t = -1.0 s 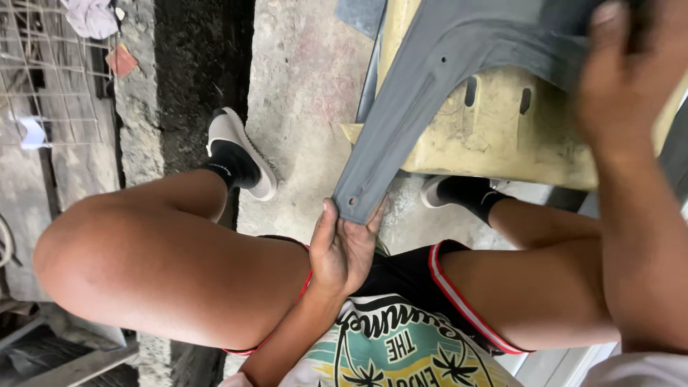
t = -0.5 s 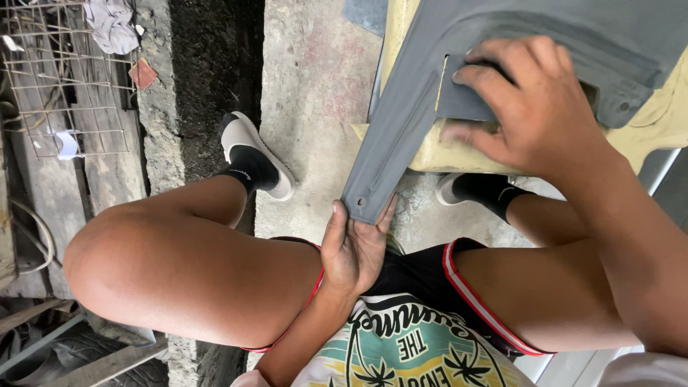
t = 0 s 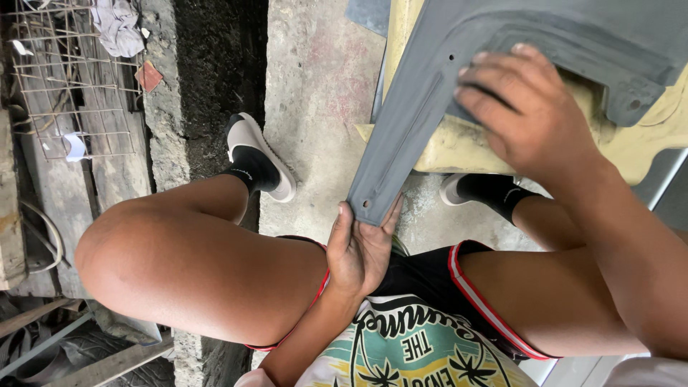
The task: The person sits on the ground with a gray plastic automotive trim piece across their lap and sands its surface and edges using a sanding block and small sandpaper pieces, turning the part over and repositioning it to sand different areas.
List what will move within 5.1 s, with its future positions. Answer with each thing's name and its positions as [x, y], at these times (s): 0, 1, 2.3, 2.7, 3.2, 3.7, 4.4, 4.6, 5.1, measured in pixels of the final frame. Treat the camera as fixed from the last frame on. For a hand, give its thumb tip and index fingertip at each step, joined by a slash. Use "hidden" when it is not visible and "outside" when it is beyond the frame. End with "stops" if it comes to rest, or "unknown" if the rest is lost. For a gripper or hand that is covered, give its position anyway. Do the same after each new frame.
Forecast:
gray plastic automotive trim piece: [458, 44] [458, 45] [461, 46] [467, 44] [467, 43] [467, 41] [484, 57] stops
dark gray sandpaper piece: [478, 97] [468, 90] [470, 102] [429, 174] [420, 195] [431, 179] [451, 221] [443, 221] [440, 221]
left hand: [341, 202]/[377, 175] [348, 202]/[387, 175] [350, 206]/[388, 180] [349, 204]/[383, 183] [351, 197]/[384, 179] [355, 200]/[386, 180] [392, 209]/[417, 199] [393, 214]/[416, 206] [388, 210]/[414, 199]
right hand: [484, 106]/[466, 94] [475, 103]/[450, 95] [450, 122]/[433, 112] [420, 186]/[399, 181] [413, 214]/[396, 207] [413, 200]/[399, 190] [449, 235]/[427, 210] [451, 235]/[424, 205] [450, 236]/[426, 203]

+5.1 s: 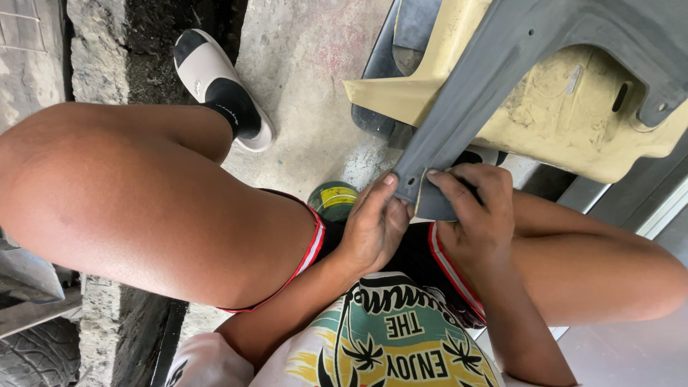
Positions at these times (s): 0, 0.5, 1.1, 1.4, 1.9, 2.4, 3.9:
gray plastic automotive trim piece: [535, 27] [536, 24] [537, 24] [534, 20] [535, 14] [522, 0] [539, 10]
dark gray sandpaper piece: [444, 196] [459, 191] [447, 187] [456, 187] [506, 155] [478, 114] [446, 166]
left hand: [390, 176]/[416, 169] [390, 176]/[417, 167] [391, 174]/[417, 169] [386, 173]/[415, 164] [388, 169]/[418, 154] [392, 167]/[424, 151] [388, 169]/[413, 163]
right hand: [448, 212]/[437, 175] [447, 188]/[456, 172] [449, 196]/[448, 173] [453, 195]/[455, 176] [524, 171]/[498, 136] [503, 123]/[468, 103] [467, 166]/[436, 157]

